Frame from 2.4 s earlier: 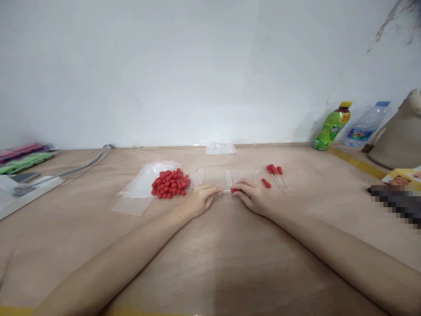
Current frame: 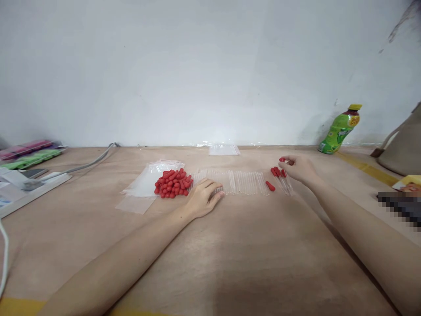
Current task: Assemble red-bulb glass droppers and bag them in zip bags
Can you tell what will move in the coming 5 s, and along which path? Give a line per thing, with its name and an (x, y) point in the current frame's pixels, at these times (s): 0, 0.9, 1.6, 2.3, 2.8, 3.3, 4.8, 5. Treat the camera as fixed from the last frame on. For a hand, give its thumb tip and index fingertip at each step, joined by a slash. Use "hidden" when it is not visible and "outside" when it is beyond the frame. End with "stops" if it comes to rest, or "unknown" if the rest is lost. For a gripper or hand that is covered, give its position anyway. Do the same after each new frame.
red rubber bulb: (285, 160) hidden (287, 174) stops
clear glass dropper tube: (289, 172) hidden (293, 186) stops
clear glass dropper tube: hidden (263, 181) (249, 179) (244, 182) (236, 187) (238, 187) (235, 187) (230, 190)
clear glass dropper tube: hidden hidden hidden (233, 178) (216, 184) (211, 182) hidden hidden
left hand: (223, 193)/(224, 188) (223, 193)/(224, 190) (223, 178)/(220, 177) (233, 174)/(226, 175) (211, 188)/(213, 188) (202, 183)/(209, 185) (215, 190)/(220, 186) (217, 190)/(222, 188)
right hand: (281, 163)/(280, 160) (262, 177)/(272, 186) (249, 176)/(252, 177) (246, 182)/(248, 184) (242, 189)/(240, 189) (242, 189)/(241, 190) (240, 190)/(236, 190) (234, 192)/(231, 192)

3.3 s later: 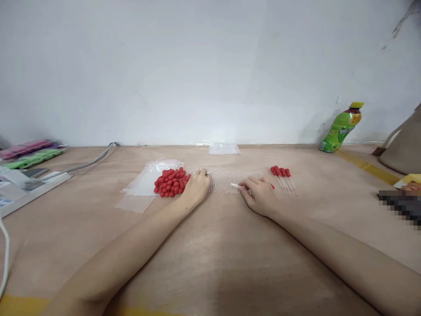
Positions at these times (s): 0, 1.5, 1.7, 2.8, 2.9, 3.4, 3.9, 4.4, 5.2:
red rubber bulb: hidden (216, 186) (217, 187) (220, 195) (220, 196) (221, 193) stops
clear glass dropper tube: (237, 186) (234, 186) (229, 189) (228, 194) (228, 195) (229, 193) stops
left hand: (202, 182)/(209, 184) (214, 189)/(220, 185) (216, 189)/(222, 187) (221, 196)/(224, 196) (221, 197)/(225, 197) (220, 195)/(225, 195) stops
right hand: (242, 188)/(240, 189) (239, 189)/(236, 189) (234, 191)/(230, 191) (234, 195)/(228, 197) (233, 196)/(227, 197) (235, 194)/(227, 193) (236, 194)/(231, 196) stops

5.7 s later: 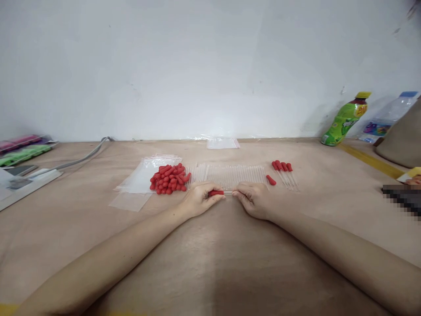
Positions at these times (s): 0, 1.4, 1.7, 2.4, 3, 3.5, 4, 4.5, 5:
red rubber bulb: (217, 193) (268, 165) stops
clear glass dropper tube: (230, 193) hidden hidden hidden (276, 178) stops
red rubber bulb: (271, 180) (271, 180) (271, 180) (269, 173) (241, 179) (234, 179) (241, 181) (240, 183) (240, 186)
clear glass dropper tube: hidden hidden hidden (266, 175) (240, 174) (227, 182) (225, 179) (226, 182) (226, 186)
left hand: (224, 196)/(223, 194) (218, 189)/(221, 182) (217, 188)/(217, 181) (218, 188)/(215, 182) (227, 190)/(229, 181) (231, 192)/(232, 182) (211, 185)/(220, 180) (203, 187)/(223, 180) (206, 187)/(225, 183)
right hand: (236, 193)/(234, 198) (274, 174)/(282, 179) (267, 175)/(278, 180) (265, 175)/(270, 180) (236, 171)/(240, 178) (229, 181)/(231, 183) (237, 183)/(232, 178) (239, 185)/(234, 183) (239, 189)/(235, 189)

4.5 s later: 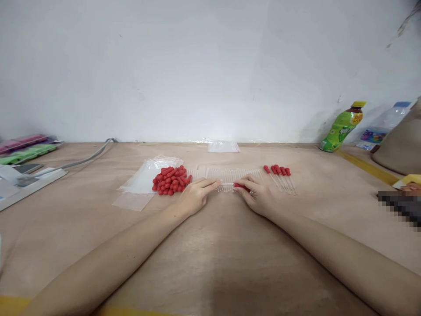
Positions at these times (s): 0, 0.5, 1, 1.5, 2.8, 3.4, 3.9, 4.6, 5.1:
red rubber bulb: (239, 185) (239, 188) (239, 188) (238, 192) (237, 194) (236, 196) (242, 178) (270, 162) (272, 166)
clear glass dropper tube: (226, 184) (226, 188) (225, 187) (225, 191) (226, 193) (226, 194) (228, 185) (276, 176) hidden
left hand: (204, 189)/(223, 182) (207, 189)/(225, 186) (213, 189)/(221, 185) (218, 191)/(221, 191) (221, 195)/(224, 192) (221, 196)/(223, 193) (221, 193)/(222, 182) (222, 188)/(225, 181) (222, 189)/(223, 186)
right hand: (238, 188)/(234, 186) (239, 191)/(234, 192) (238, 191)/(234, 188) (238, 195)/(233, 193) (236, 198)/(232, 196) (236, 199)/(231, 195) (241, 180)/(237, 174) (266, 163)/(269, 160) (266, 173)/(274, 178)

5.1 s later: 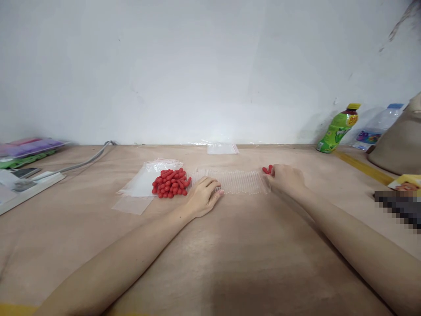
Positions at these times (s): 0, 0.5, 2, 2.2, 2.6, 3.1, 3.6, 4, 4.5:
red rubber bulb: hidden hidden (185, 175) (193, 167) (218, 187) (220, 191) (222, 199) (219, 194) (221, 200)
clear glass dropper tube: hidden hidden (240, 180) (239, 179) (232, 189) (231, 192) (233, 199) (233, 196) (234, 199)
left hand: (222, 191)/(223, 188) (222, 192)/(222, 190) (189, 176)/(188, 179) (194, 167)/(193, 168) (220, 192)/(224, 186) (223, 193)/(226, 192) (226, 201)/(228, 199) (225, 197)/(226, 195) (227, 202)/(230, 200)

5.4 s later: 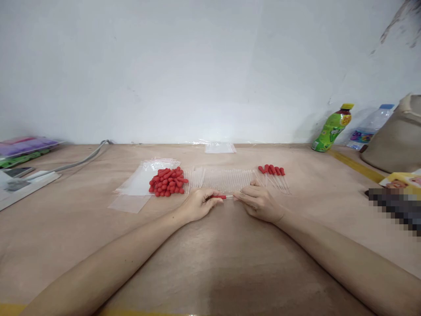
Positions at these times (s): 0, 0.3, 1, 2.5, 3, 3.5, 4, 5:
red rubber bulb: (220, 197) (220, 195) (214, 200) (266, 167) stops
clear glass dropper tube: (231, 197) (231, 196) (229, 199) hidden hidden hidden (274, 180) (274, 180)
red rubber bulb: hidden hidden hidden hidden hidden hidden (205, 170) (218, 188)
clear glass dropper tube: hidden hidden hidden hidden (256, 180) (244, 178) (233, 183) (229, 190)
left hand: (222, 199)/(225, 197) (223, 200)/(225, 196) (225, 200)/(225, 205) (220, 198)/(222, 193) (220, 199)/(222, 195) (187, 178)/(185, 182) (205, 174)/(205, 169) (218, 192)/(223, 186)
right hand: (241, 198)/(233, 199) (239, 197)/(234, 200) (236, 201)/(231, 200) (263, 174)/(270, 179) (261, 178)/(263, 179) (246, 179)/(249, 182) (242, 186)/(235, 184) (235, 193)/(228, 191)

